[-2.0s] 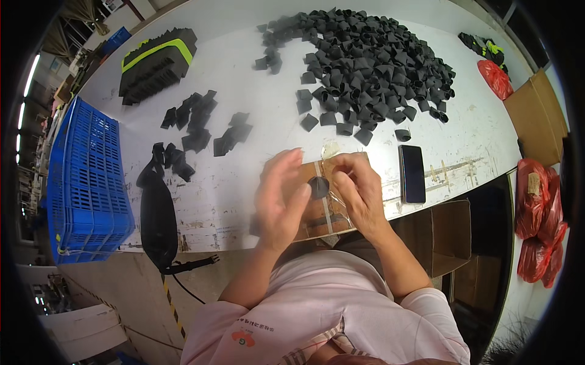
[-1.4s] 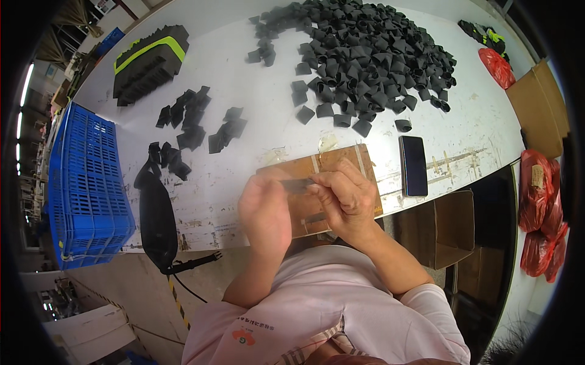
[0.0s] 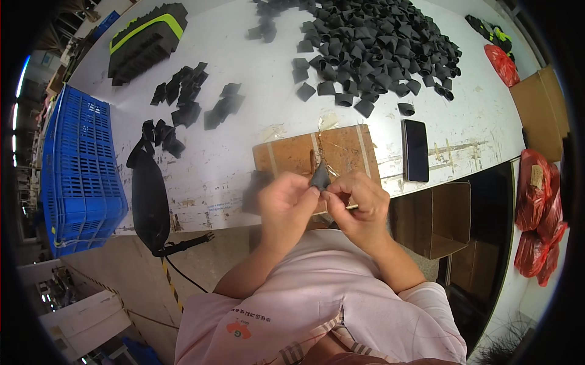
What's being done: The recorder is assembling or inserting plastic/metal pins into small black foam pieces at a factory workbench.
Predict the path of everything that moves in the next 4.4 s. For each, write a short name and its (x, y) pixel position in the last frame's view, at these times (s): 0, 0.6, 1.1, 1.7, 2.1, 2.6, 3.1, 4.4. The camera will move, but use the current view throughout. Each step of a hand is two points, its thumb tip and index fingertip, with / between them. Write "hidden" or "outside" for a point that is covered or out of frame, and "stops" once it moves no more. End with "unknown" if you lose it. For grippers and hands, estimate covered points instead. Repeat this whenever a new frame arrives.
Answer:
small black fabric sleeve: hidden (264, 184) (255, 182) (284, 184) (286, 186) (286, 186) (279, 180) (300, 171)
left hand: (316, 190)/(312, 190) (243, 201)/(239, 197) (234, 178)/(233, 177) (263, 183)/(269, 187) (270, 188)/(274, 189) (273, 188)/(276, 188) (289, 196)/(287, 192) (294, 185)/(287, 180)
right hand: (325, 200)/(332, 188) (342, 168)/(341, 165) (275, 195)/(277, 185) (298, 197)/(290, 183) (301, 201)/(294, 186) (284, 209)/(291, 177) (294, 202)/(296, 190) (313, 186)/(314, 179)

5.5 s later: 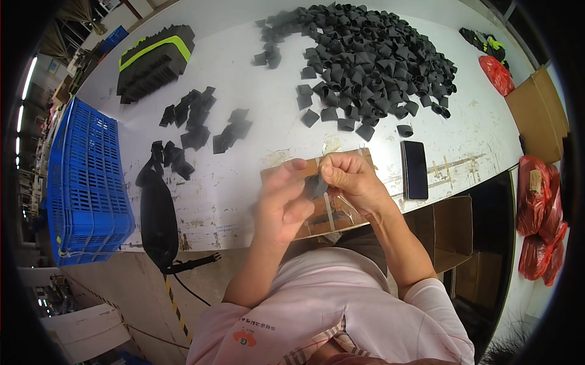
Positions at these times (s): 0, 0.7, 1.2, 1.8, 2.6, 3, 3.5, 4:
small black fabric sleeve: (315, 186) (304, 181) (302, 184) (343, 179) hidden hidden hidden hidden
small black fabric sleeve: hidden hidden hidden hidden (296, 201) (320, 210) (338, 219) (327, 212)
left hand: (301, 184)/(306, 165) (275, 174)/(284, 170) (282, 178)/(289, 179) (311, 207)/(302, 183) (289, 203)/(283, 192) (322, 221)/(316, 216) (322, 209)/(325, 211) (325, 214)/(323, 212)
right hand: (324, 162)/(325, 182) (312, 195)/(323, 175) (314, 187)/(321, 181) (355, 183)/(351, 195) (335, 194)/(332, 199) (329, 204)/(326, 203) (340, 201)/(336, 204) (326, 218)/(331, 211)

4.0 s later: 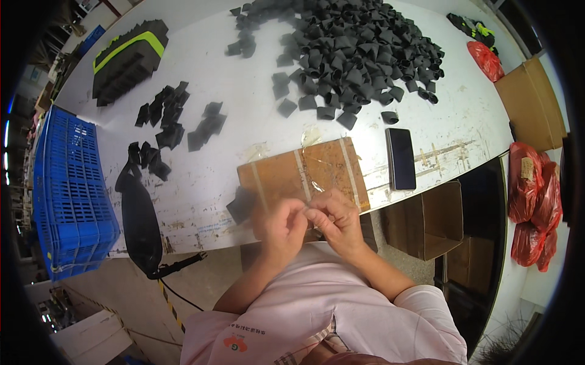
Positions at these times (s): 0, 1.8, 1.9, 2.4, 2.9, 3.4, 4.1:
small black fabric sleeve: (307, 209) (291, 185) (286, 181) (299, 184) (301, 189) (281, 183) (290, 181)
left hand: (305, 211)/(303, 210) (270, 189)/(274, 174) (264, 181)/(267, 164) (284, 181)/(285, 164) (291, 187)/(294, 172) (259, 186)/(259, 178) (282, 184)/(279, 177)
right hand: (307, 215)/(312, 208) (297, 171)/(301, 189) (296, 164)/(298, 182) (302, 178)/(310, 167) (286, 211)/(301, 173) (296, 188)/(301, 178) (291, 190)/(299, 183)

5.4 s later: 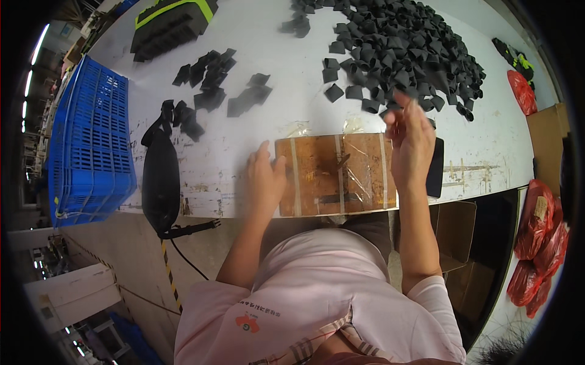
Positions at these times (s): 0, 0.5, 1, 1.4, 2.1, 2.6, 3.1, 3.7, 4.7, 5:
small black fabric sleeve: (400, 102) (449, 125) stops
small black fabric sleeve: hidden (321, 181) (346, 190) (342, 188) (346, 180) (342, 178) (342, 166) (329, 158) (329, 155) (341, 148)
left hand: (279, 158)/(265, 144) (317, 182)/(316, 178) (334, 191)/(337, 185) (333, 187)/(333, 188) (340, 180)/(334, 175) (327, 174)/(325, 158) (327, 155)/(323, 132) (302, 150)/(308, 146) (325, 156)/(331, 154) (326, 151)/(330, 159)
right hand: (414, 103)/(395, 98) (324, 190)/(323, 186) (357, 178)/(352, 183) (347, 181)/(351, 181) (354, 179)/(357, 171) (353, 169)/(353, 183) (352, 150)/(353, 150) (341, 164)/(348, 153) (341, 164)/(351, 163) (346, 160)/(354, 161)

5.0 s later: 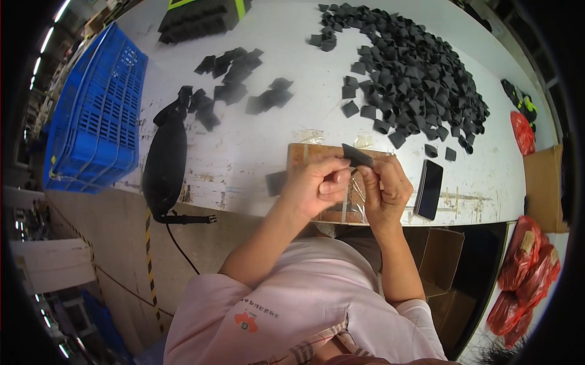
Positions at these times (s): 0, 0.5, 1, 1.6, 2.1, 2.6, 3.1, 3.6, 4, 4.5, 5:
small black fabric sleeve: (357, 156) (393, 150) (393, 159) (394, 160) hidden hidden hidden hidden hidden hidden hidden
small black fabric sleeve: (277, 182) (277, 182) (277, 182) (277, 182) (277, 182) (330, 202) (360, 215) (354, 191) (357, 191) (364, 175) (364, 167)
left hand: (343, 157)/(346, 164) (337, 165)/(341, 154) (376, 169)/(379, 161) (323, 169)/(317, 163) (264, 184)/(260, 175) (316, 203)/(314, 197) (344, 209)/(347, 203) (346, 202)/(347, 197) (347, 196)/(347, 184) (340, 170)/(347, 153) (345, 156)/(347, 136)
right hand: (361, 168)/(367, 170) (402, 159)/(392, 172) (397, 171)/(379, 176) (404, 153)/(397, 160) (325, 220)/(326, 217) (331, 202)/(337, 198) (365, 192)/(360, 197) (350, 204)/(357, 195) (358, 192)/(357, 190) (376, 160)/(367, 176) (369, 156)/(366, 164)

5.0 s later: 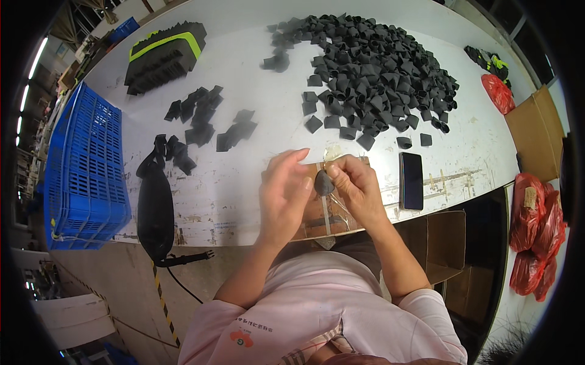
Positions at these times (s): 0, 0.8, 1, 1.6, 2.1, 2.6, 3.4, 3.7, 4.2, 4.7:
small black fabric sleeve: (324, 182) (326, 186) (309, 177) (316, 182) (323, 158) hidden hidden hidden hidden hidden
bunch of flat black fabric pieces: (189, 147) (189, 147) (189, 147) (189, 147) (189, 147) (190, 142) (204, 150) (207, 155) (254, 187) (271, 196)
left hand: (304, 176)/(303, 156) (311, 178)/(313, 172) (279, 169)/(289, 172) (309, 181)/(307, 179) (296, 173)/(292, 170) (208, 142)/(187, 132) (221, 135)/(207, 127) (214, 139)/(213, 134) (264, 174)/(263, 167) (229, 118)/(208, 94)
right hand: (328, 170)/(329, 177) (318, 196)/(325, 180) (321, 192)/(328, 176) (322, 194)/(325, 182) (349, 160)/(350, 160) (346, 170)/(351, 164) (347, 167)/(349, 168) stops

